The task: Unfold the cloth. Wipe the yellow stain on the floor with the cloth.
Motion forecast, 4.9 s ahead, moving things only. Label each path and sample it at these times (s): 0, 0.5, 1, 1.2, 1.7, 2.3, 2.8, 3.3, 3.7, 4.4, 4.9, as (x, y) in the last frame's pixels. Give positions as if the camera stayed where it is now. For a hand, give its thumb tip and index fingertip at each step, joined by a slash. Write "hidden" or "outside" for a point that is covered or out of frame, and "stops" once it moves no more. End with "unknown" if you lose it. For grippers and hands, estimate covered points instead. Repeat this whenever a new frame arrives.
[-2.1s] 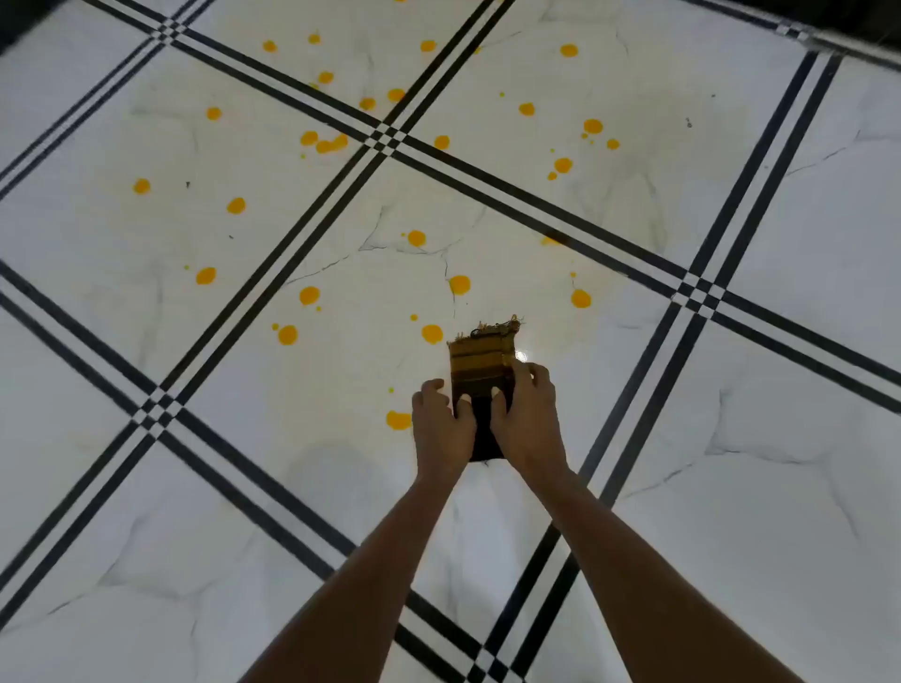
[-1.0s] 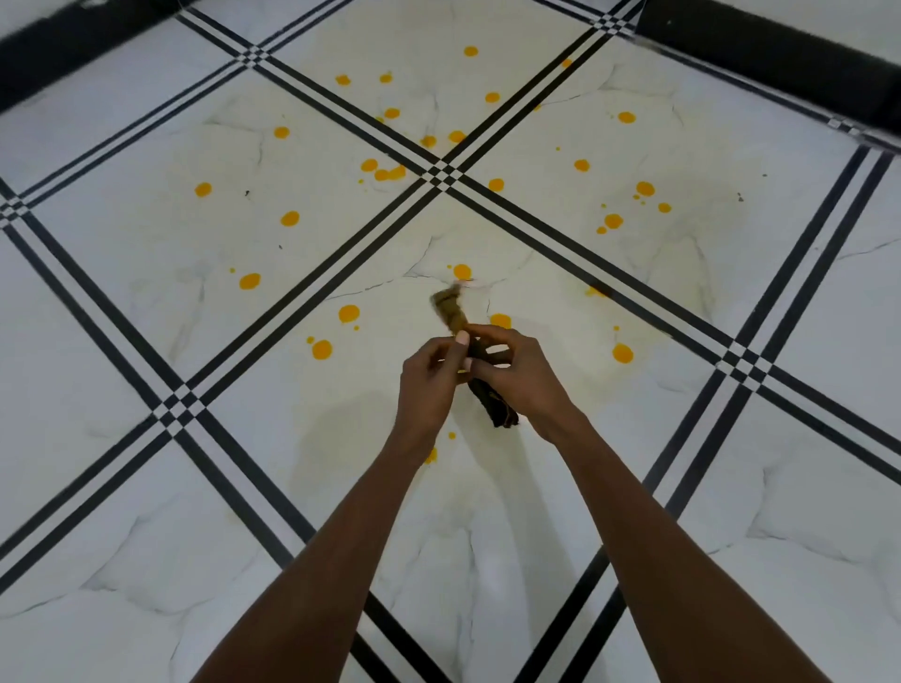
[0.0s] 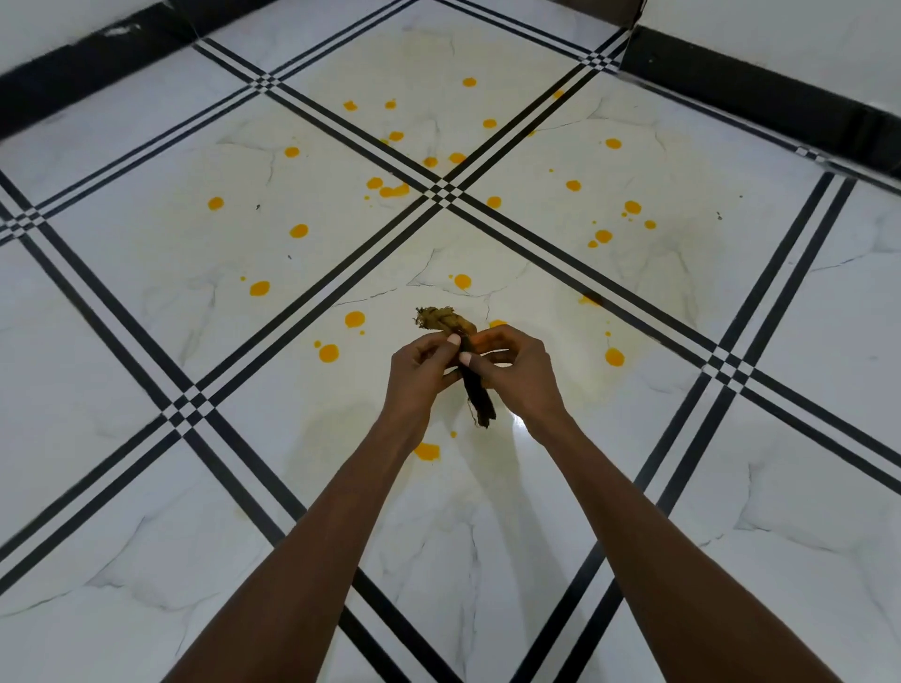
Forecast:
dark and yellow plaid cloth: (466, 359) (464, 358) (489, 356) (515, 348) (566, 339) (524, 393) (534, 392) (528, 348) (423, 339) (467, 343) (484, 407)
left hand: (454, 338)/(464, 340) (440, 339)/(462, 337) (431, 332)/(434, 328) (449, 328)/(455, 326) (433, 352)/(433, 345) (363, 406)/(363, 388) (365, 406)/(362, 389) (324, 384)/(314, 375) (290, 373)/(278, 351) (284, 372)/(270, 352) (283, 372)/(269, 352)
right hand: (462, 352)/(473, 345) (463, 358)/(470, 344) (540, 319)/(530, 323) (584, 319)/(565, 314) (517, 343)/(516, 314) (530, 383)/(540, 364) (513, 390)/(528, 360) (492, 351)/(511, 314) (394, 359)/(389, 323) (440, 358)/(432, 330) (448, 418)/(457, 379)

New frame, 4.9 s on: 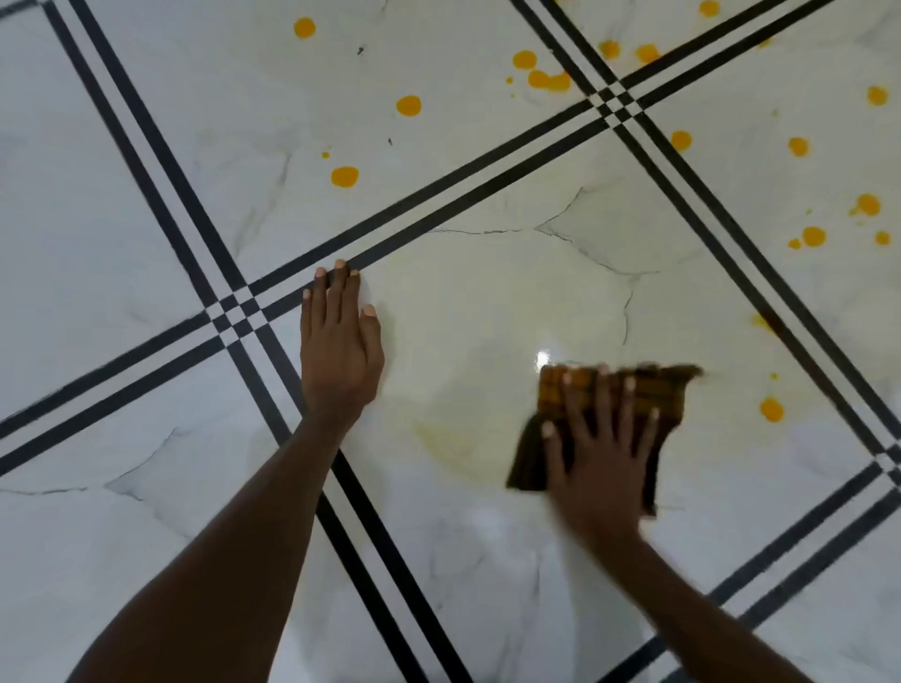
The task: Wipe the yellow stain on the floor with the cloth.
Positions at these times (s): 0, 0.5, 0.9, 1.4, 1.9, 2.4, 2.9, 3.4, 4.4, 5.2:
dark and yellow plaid cloth: (598, 430) (568, 429) (667, 325) (756, 311) (773, 324) (685, 302) (733, 230) (662, 238) (689, 262) (893, 137)
left hand: (360, 308)/(346, 274) (364, 308)/(345, 273) (373, 308)/(346, 272) (374, 311)/(349, 274) (535, 278)/(538, 234) (534, 275)/(538, 232) (524, 268)/(527, 223) (524, 270)/(526, 224) (712, 215)/(673, 194) (810, 117)/(820, 102)
right hand: (547, 427)/(570, 379) (519, 414)/(539, 366) (625, 310)/(659, 282) (719, 299)/(753, 272) (744, 305)/(783, 289) (644, 294)/(688, 258) (702, 224)/(721, 200) (630, 238)/(653, 201) (714, 251)/(715, 223) (884, 202)/(900, 180)

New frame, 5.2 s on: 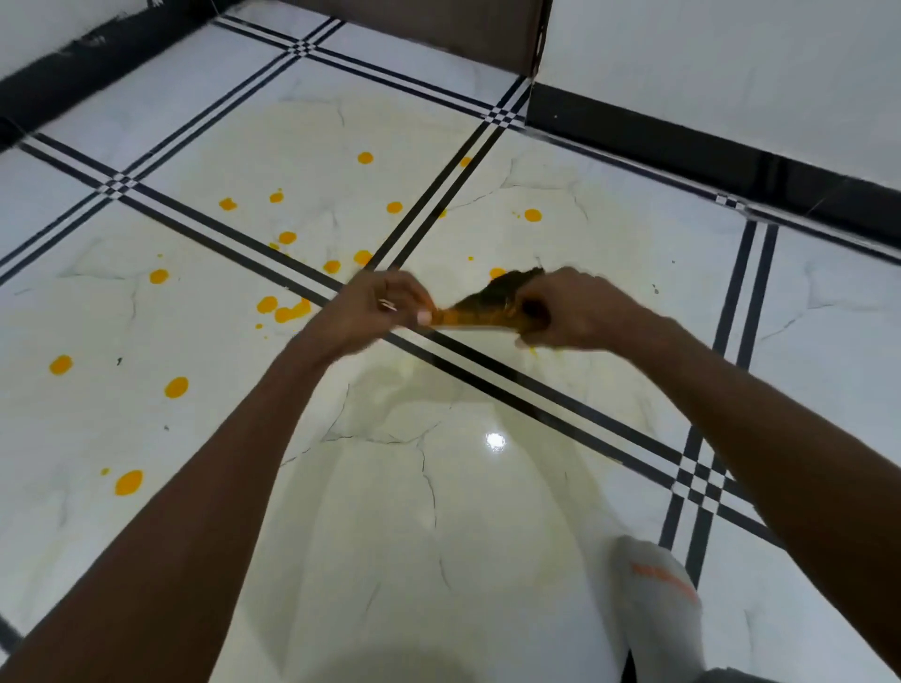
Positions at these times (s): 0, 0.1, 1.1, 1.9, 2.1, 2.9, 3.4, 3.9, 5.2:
dark and yellow plaid cloth: (490, 304) (484, 360) (542, 258) (441, 215) (475, 293) (431, 227) (442, 179) (401, 214) (452, 307)
left hand: (429, 317)/(428, 307) (423, 394)/(432, 378) (386, 331)/(372, 313) (383, 332)/(368, 301) (383, 330)/(367, 302) (378, 332)/(362, 304) (379, 333)/(363, 306) (378, 331)/(362, 305) (331, 350)/(317, 331)
right hand: (518, 340)/(521, 319) (519, 405)/(533, 385) (517, 263)/(518, 239) (418, 218)/(413, 197) (458, 314)/(435, 287) (411, 236)/(402, 213) (423, 185)/(415, 168) (382, 228)/(367, 210) (440, 325)/(415, 305)

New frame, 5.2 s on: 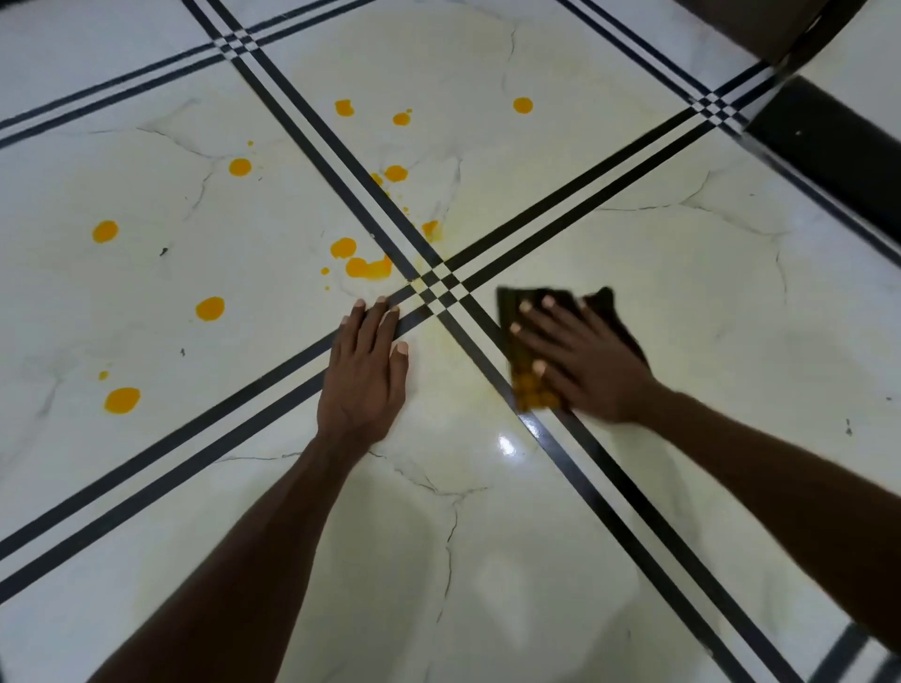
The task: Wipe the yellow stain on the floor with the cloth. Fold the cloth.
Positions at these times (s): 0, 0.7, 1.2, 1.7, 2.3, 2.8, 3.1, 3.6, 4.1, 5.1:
dark and yellow plaid cloth: (563, 345) (580, 345) (666, 318) (705, 319) (702, 339) (719, 371) (753, 278) (658, 356) (680, 339) (642, 355)
left hand: (395, 341)/(387, 307) (560, 324)/(533, 312) (690, 253)/(680, 254) (669, 274)/(637, 232) (702, 296)/(691, 297) (871, 246)/(838, 237) outside (608, 302)/(603, 342) (676, 252)/(656, 276) (632, 312)/(631, 279)
right hand: (539, 361)/(517, 322) (618, 332)/(610, 303) (716, 314)/(663, 330) (787, 296)/(774, 284) (765, 320)/(731, 316) (721, 363)/(792, 308) (721, 319)/(699, 295) (734, 295)/(698, 291) (792, 310)/(755, 305) (738, 348)/(725, 328)

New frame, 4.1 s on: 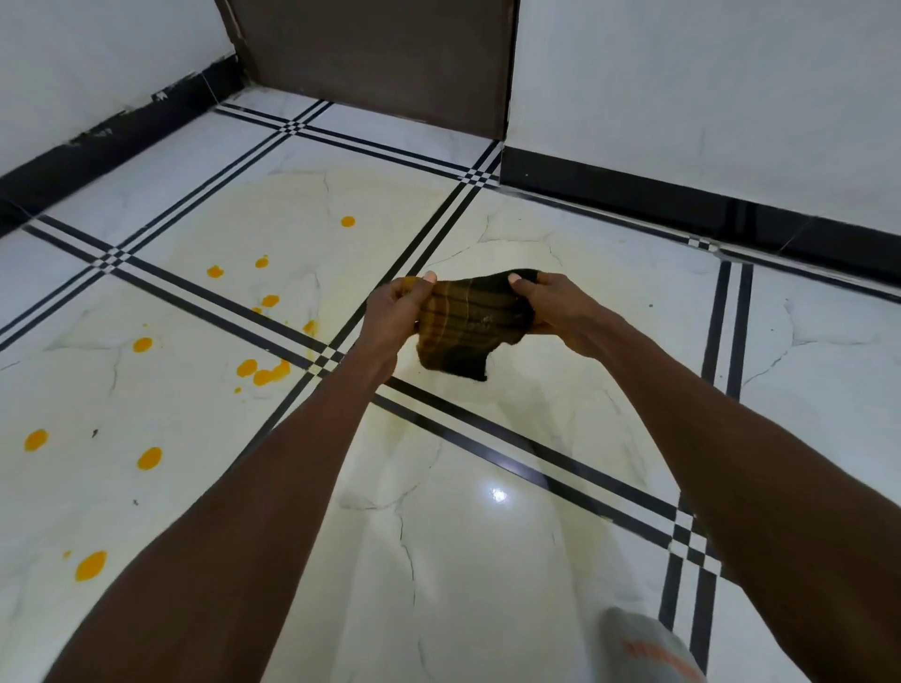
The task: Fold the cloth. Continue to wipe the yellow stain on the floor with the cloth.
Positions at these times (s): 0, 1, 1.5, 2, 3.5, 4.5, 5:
dark and yellow plaid cloth: (470, 321) (457, 341) (477, 296) (426, 244) outside (124, 496) (145, 493)
left hand: (432, 275)/(437, 292) (430, 317)/(424, 300) (419, 254)/(428, 262) (372, 195)/(383, 212) outside (96, 458)/(115, 452) (89, 419)/(111, 411)
right hand: (512, 279)/(506, 285) (507, 312)/(501, 304) (511, 255)/(492, 270) (460, 214)/(446, 231) outside (127, 482)/(149, 470) (120, 475)/(165, 446)

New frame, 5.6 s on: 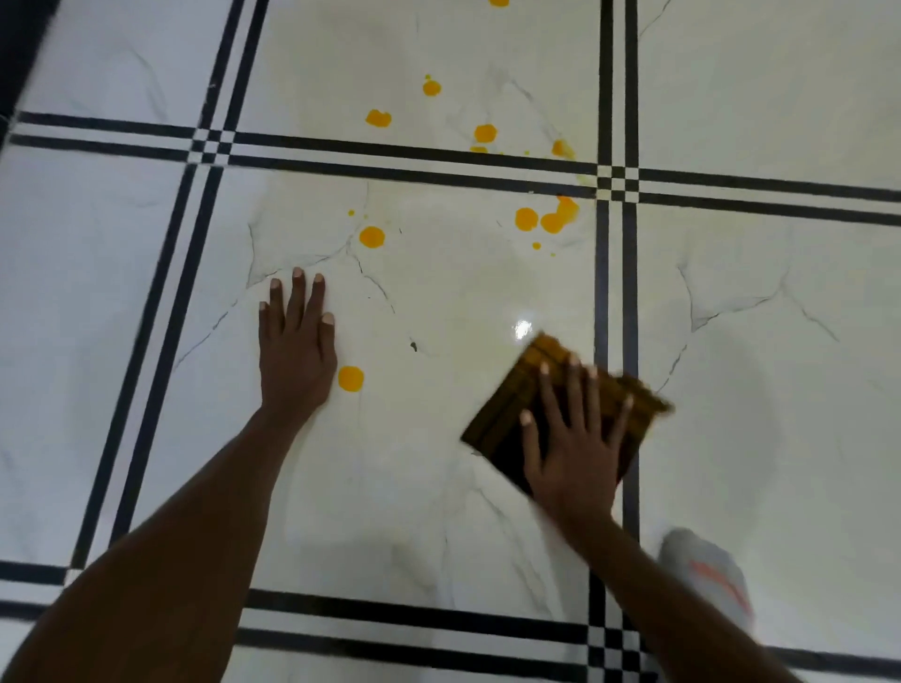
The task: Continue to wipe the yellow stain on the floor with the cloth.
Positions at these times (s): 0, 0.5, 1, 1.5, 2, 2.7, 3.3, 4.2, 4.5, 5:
dark and yellow plaid cloth: (560, 420) (428, 310) (461, 289) (442, 307) (479, 334) (457, 332) (457, 271) (492, 239) (378, 300) (452, 326)
left hand: (322, 318)/(312, 280) (291, 333)/(291, 296) (295, 334)/(293, 295) (294, 327)/(293, 298) (307, 330)/(292, 299) (319, 333)/(301, 300) (311, 293)/(290, 252) (309, 290)/(291, 254) (298, 293)/(283, 262) (370, 286)/(363, 268)
right hand: (530, 417)/(552, 369) (393, 310)/(400, 272) (420, 292)/(429, 250) (402, 313)/(405, 270) (437, 338)/(439, 291) (426, 336)/(427, 291) (439, 267)/(438, 231) (463, 239)/(467, 203) (343, 317)/(332, 280) (426, 329)/(418, 288)

